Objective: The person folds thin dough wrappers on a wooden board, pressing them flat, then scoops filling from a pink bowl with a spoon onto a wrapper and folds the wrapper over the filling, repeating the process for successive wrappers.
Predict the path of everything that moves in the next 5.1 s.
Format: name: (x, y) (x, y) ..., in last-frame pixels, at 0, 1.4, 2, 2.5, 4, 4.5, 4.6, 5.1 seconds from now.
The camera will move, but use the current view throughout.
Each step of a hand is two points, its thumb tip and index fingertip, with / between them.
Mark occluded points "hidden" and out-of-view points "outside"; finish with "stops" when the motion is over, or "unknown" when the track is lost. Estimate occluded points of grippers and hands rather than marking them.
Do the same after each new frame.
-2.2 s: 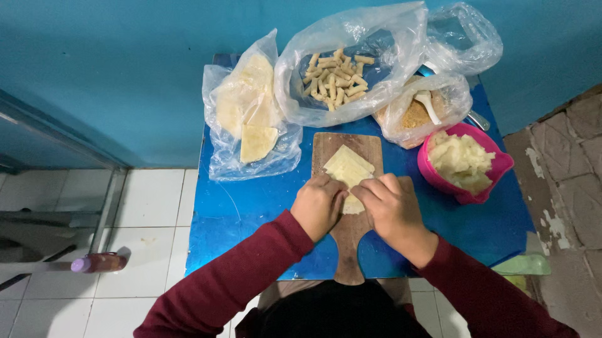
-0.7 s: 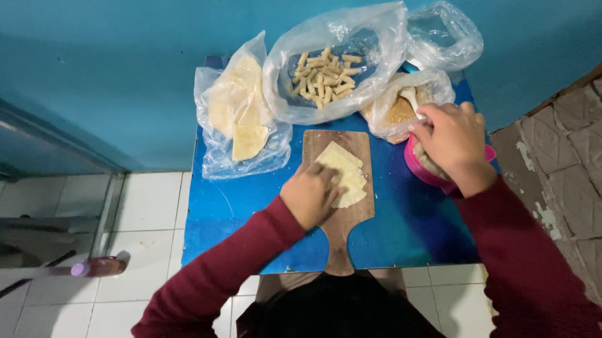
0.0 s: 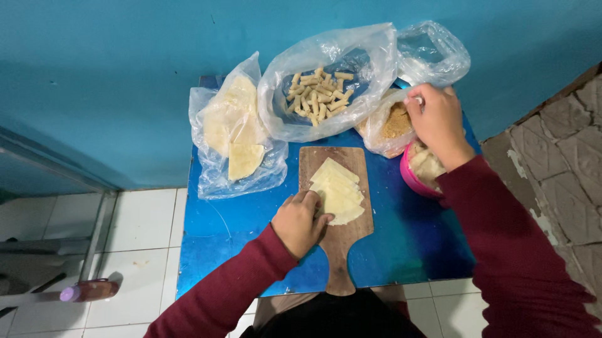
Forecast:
small white plastic spoon: (414, 100) (405, 156) (360, 203) (352, 210) (403, 119) stops
thin pale dough wrapper: (340, 201) (340, 201) (340, 201) (340, 201) (345, 207) (344, 210) (344, 213) (341, 205)
left hand: (330, 217)/(317, 206) (318, 207)/(315, 202) (327, 218)/(317, 209) (326, 210)/(318, 208) (338, 216)/(341, 197) (337, 218)/(342, 211) (339, 219)/(341, 212) (338, 209)/(334, 205)
right hand: (402, 93)/(407, 92) (449, 143)/(432, 147) (386, 208)/(380, 201) (375, 237)/(361, 223) (358, 212)/(363, 203) (359, 223)/(350, 213) (359, 223)/(351, 215) (346, 208)/(354, 204)

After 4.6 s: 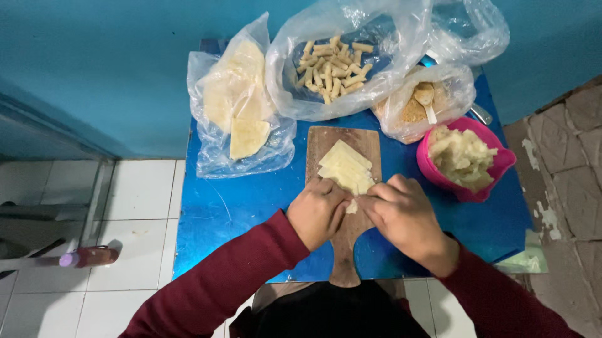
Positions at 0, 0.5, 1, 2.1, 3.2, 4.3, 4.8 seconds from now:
thin pale dough wrapper: (353, 200) (349, 191) (350, 191) (345, 181) (344, 163) hidden hidden
left hand: (346, 205)/(349, 198) (345, 195)/(341, 190) (343, 200)/(340, 190) (339, 182)/(339, 178) (339, 185)/(328, 162) (340, 155)/(346, 125) (331, 181)/(337, 155)
right hand: (367, 211)/(360, 203) (354, 194)/(362, 190) (352, 200)/(354, 190) (352, 182)/(351, 178) (358, 160)/(359, 146) (412, 199)/(411, 171) unknown

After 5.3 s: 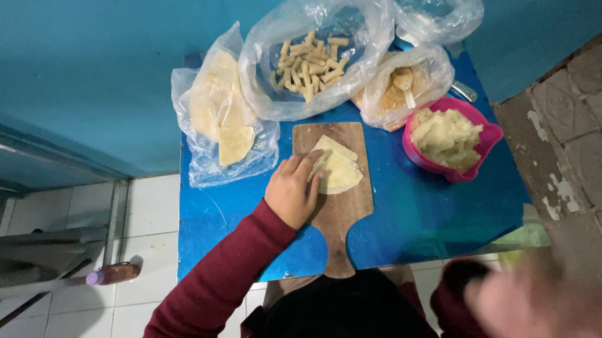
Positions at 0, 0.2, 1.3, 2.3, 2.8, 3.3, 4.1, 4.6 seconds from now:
small white plastic spoon: (405, 86) (405, 86) (409, 90) (419, 83) (426, 83) (428, 82) (353, 167) (350, 180)
left hand: (319, 175)/(320, 152) (318, 175)/(315, 157) (315, 167)/(308, 168) (320, 171)/(309, 166) (322, 173)/(309, 172) (321, 175)/(311, 173) (324, 183)/(313, 171) (323, 180)/(316, 175)

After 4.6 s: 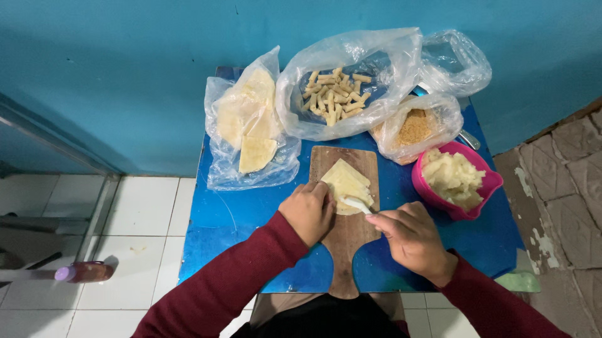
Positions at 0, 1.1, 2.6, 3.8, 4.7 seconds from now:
small white plastic spoon: (358, 205) (415, 140) stops
left hand: (331, 201)/(325, 195) (341, 202)/(337, 198) (350, 215)/(346, 200) (343, 199)/(340, 194) (336, 189)/(336, 186)
right hand: (386, 226)/(370, 216) (369, 200)/(377, 196) (359, 202)/(360, 197) (351, 201)/(352, 195) (350, 189)/(350, 186)

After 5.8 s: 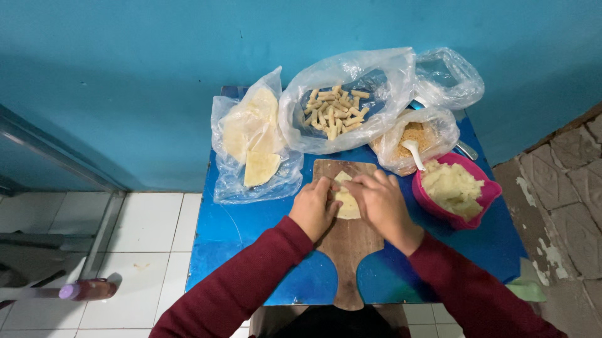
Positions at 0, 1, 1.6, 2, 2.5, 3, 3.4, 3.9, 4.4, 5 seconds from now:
small white plastic spoon: (414, 152) (414, 152) (410, 147) (428, 136) (427, 139) (426, 148) (372, 209) (354, 231) (416, 139) (409, 146)
thin pale dough wrapper: (348, 208) (348, 208) (348, 208) (348, 208) (352, 220) (346, 218) (344, 218) (344, 218) (349, 219) (349, 221)
stack of triangular dough wrappers: (343, 177) (343, 177) (343, 177) (343, 177) (356, 202) (348, 200) (342, 199) stops
left hand: (340, 204)/(333, 188) (341, 179)/(340, 178) (338, 196)/(324, 188) (340, 191)/(338, 174) (343, 213)/(339, 192) (330, 216)/(325, 194) (325, 223)/(315, 217) (327, 226)/(318, 222) (336, 224)/(332, 216) (338, 225)/(338, 212)
right hand: (355, 191)/(344, 180) (390, 172)/(388, 165) (406, 162)/(405, 150) (431, 128)/(429, 125) (439, 123)/(431, 124) (452, 140)/(443, 138) (402, 199)/(390, 200) (378, 256)/(363, 244) (415, 153)/(413, 142) (361, 233)/(368, 227)

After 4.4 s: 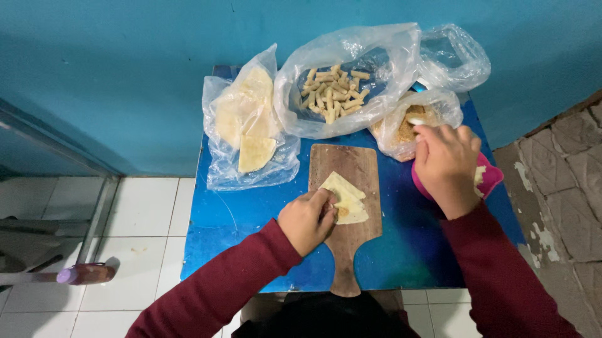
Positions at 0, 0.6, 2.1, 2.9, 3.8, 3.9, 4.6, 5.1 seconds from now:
thin pale dough wrapper: (347, 206) (346, 207) (342, 208) (339, 208) (338, 202) (340, 200) (338, 193) (333, 184)
left hand: (334, 211)/(329, 202) (335, 212)/(336, 198) (336, 208)/(333, 204) (333, 209)/(335, 203) (333, 203)/(332, 198) (333, 201)/(331, 198) (331, 194)/(332, 191) (332, 202)/(325, 183)
right hand: (416, 138)/(414, 126) (359, 219)/(365, 214) (349, 211)/(352, 202) (343, 210)/(346, 204) (343, 206)/(346, 202) (345, 202)/(344, 198) (346, 196)/(342, 190) (347, 195)/(338, 182)

